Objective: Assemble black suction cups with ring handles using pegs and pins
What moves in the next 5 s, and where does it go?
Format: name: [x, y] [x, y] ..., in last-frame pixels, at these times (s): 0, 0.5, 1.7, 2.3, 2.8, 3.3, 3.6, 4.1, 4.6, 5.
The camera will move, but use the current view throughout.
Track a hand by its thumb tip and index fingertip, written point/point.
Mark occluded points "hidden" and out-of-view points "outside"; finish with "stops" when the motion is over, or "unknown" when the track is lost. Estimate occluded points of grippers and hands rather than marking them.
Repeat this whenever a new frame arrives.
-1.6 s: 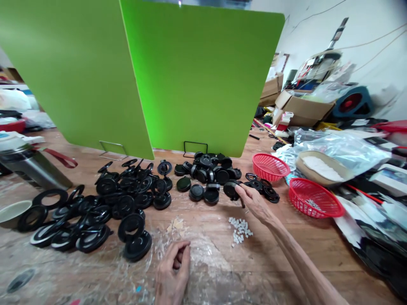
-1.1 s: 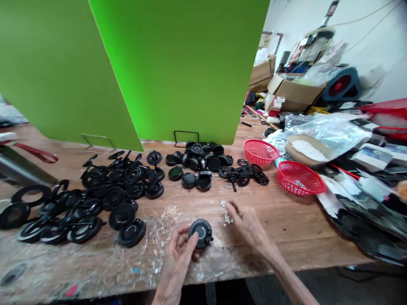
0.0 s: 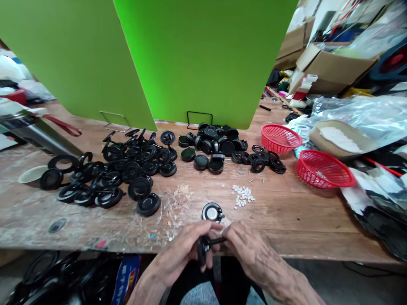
black ring handle: [204, 249] [204, 261] [193, 255] [195, 259] [203, 257] [234, 218] [213, 211] [208, 209] [207, 214] [207, 216]
left hand: [205, 223]/[220, 224] [200, 242]/[212, 234] [192, 236]/[206, 234] [193, 239]/[207, 237] [191, 229]/[208, 234] [221, 226]/[216, 204] [210, 219]/[207, 197] [208, 209]/[208, 196] [210, 219]/[208, 202] [210, 223]/[207, 205]
right hand: [233, 244]/[218, 240] [242, 212]/[236, 212] [238, 211]/[236, 212] [219, 236]/[218, 237] [227, 243]/[228, 247] [254, 221]/[254, 227] [235, 211]/[237, 216] [231, 212]/[231, 217] [231, 221]/[224, 221] [237, 223]/[229, 228]

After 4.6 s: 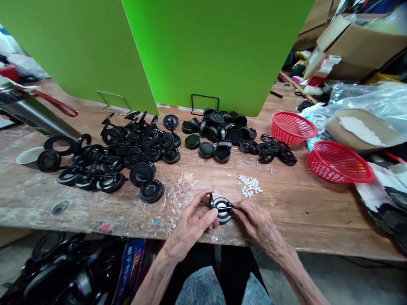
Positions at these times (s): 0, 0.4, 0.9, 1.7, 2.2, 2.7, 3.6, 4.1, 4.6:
black suction cup: [222, 210] [222, 210] [222, 210] [219, 209] [223, 209] [225, 213] [209, 203] [206, 206] [202, 209]
black ring handle: [213, 204] [213, 206] [214, 207] [212, 209] [213, 208] [205, 208] [194, 204] stops
left hand: [216, 210]/[214, 191] [217, 214]/[213, 194] [218, 216]/[212, 194] [216, 220]/[209, 197] [217, 219]/[209, 197] [201, 199]/[206, 198] unknown
right hand: [237, 212]/[230, 211] [243, 214]/[234, 218] [236, 216]/[229, 209] [234, 214]/[228, 213] [274, 170]/[268, 171] [248, 201]/[245, 199] [225, 204]/[219, 207] unknown

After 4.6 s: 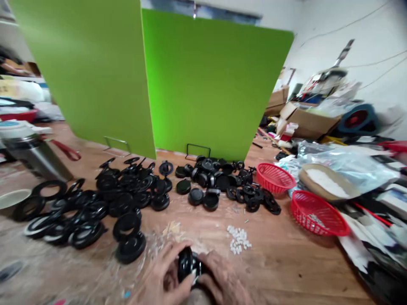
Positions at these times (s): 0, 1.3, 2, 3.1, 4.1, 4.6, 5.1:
black suction cup: [191, 268] [176, 243] [153, 217] stops
black ring handle: [184, 263] [170, 231] [144, 210] stops
black suction cup: [213, 192] [213, 192] [214, 193] [220, 264] stops
black ring handle: hidden hidden hidden [255, 204] [203, 277] [201, 282] [199, 288]
left hand: [189, 269]/[188, 244] [149, 276]/[152, 255] [151, 265]/[153, 255] [223, 268]/[218, 244] [211, 275]/[214, 269] unknown
right hand: [203, 274]/[197, 256] [190, 245]/[177, 247] [211, 208]/[210, 199] [260, 203]/[256, 199] [219, 280]/[207, 270] unknown

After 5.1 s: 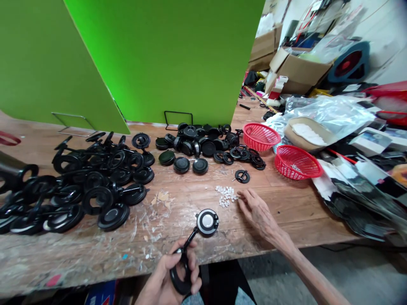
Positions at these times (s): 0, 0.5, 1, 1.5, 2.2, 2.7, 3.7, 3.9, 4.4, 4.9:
black suction cup: [207, 222] [207, 222] [207, 222] [207, 222] [207, 222] [207, 222] [207, 222] [206, 224] [207, 230] [201, 235]
black ring handle: [184, 247] [183, 252] [187, 265] [189, 273] [186, 278] [180, 286] [203, 277] [226, 239] [213, 225] [185, 223]
right hand: [241, 201]/[238, 198] [241, 203]/[239, 205] [212, 235]/[211, 237] [207, 240]/[210, 245] [209, 248]/[203, 245] [219, 244]/[215, 242] [233, 259]/[232, 260] [252, 236]/[249, 239] [239, 224]/[237, 227] [214, 224]/[213, 223]

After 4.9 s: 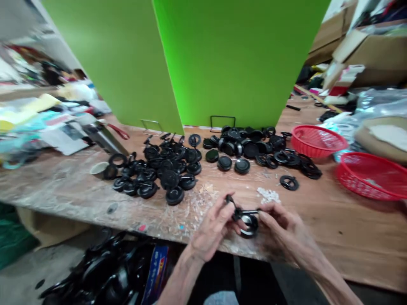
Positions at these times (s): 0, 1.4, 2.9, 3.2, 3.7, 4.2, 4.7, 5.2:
black suction cup: [247, 224] [251, 220] [252, 222] [252, 224] [243, 220] [241, 224] [240, 216] [207, 182]
black ring handle: [234, 208] [243, 216] [232, 213] [233, 215] [232, 215] [233, 222] [239, 213] [206, 172]
left hand: [237, 207]/[237, 194] [248, 233]/[244, 208] [227, 207]/[232, 208] [234, 212]/[232, 205] [240, 224]/[230, 207] [242, 237]/[233, 213] [250, 224]/[244, 201] [224, 199]/[220, 190]
right hand: [262, 216]/[260, 216] [261, 229]/[257, 231] [268, 217]/[271, 222] [263, 220]/[265, 224] [258, 222]/[256, 226] [257, 230]/[245, 216] [253, 224]/[241, 217] [223, 179]/[221, 177]

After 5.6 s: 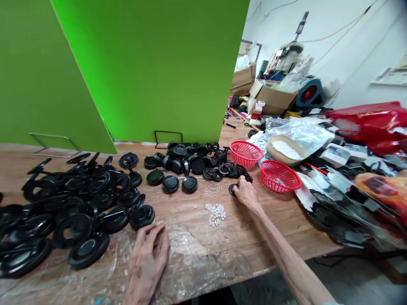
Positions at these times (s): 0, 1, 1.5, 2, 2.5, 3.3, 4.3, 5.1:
black ring handle: [234, 190] [185, 268] [174, 283] [160, 304] [158, 276] [170, 280] [185, 249] [208, 224]
left hand: [168, 237]/[166, 227] [195, 261]/[192, 253] unknown
right hand: [238, 186]/[238, 183] [187, 280]/[183, 273] unknown

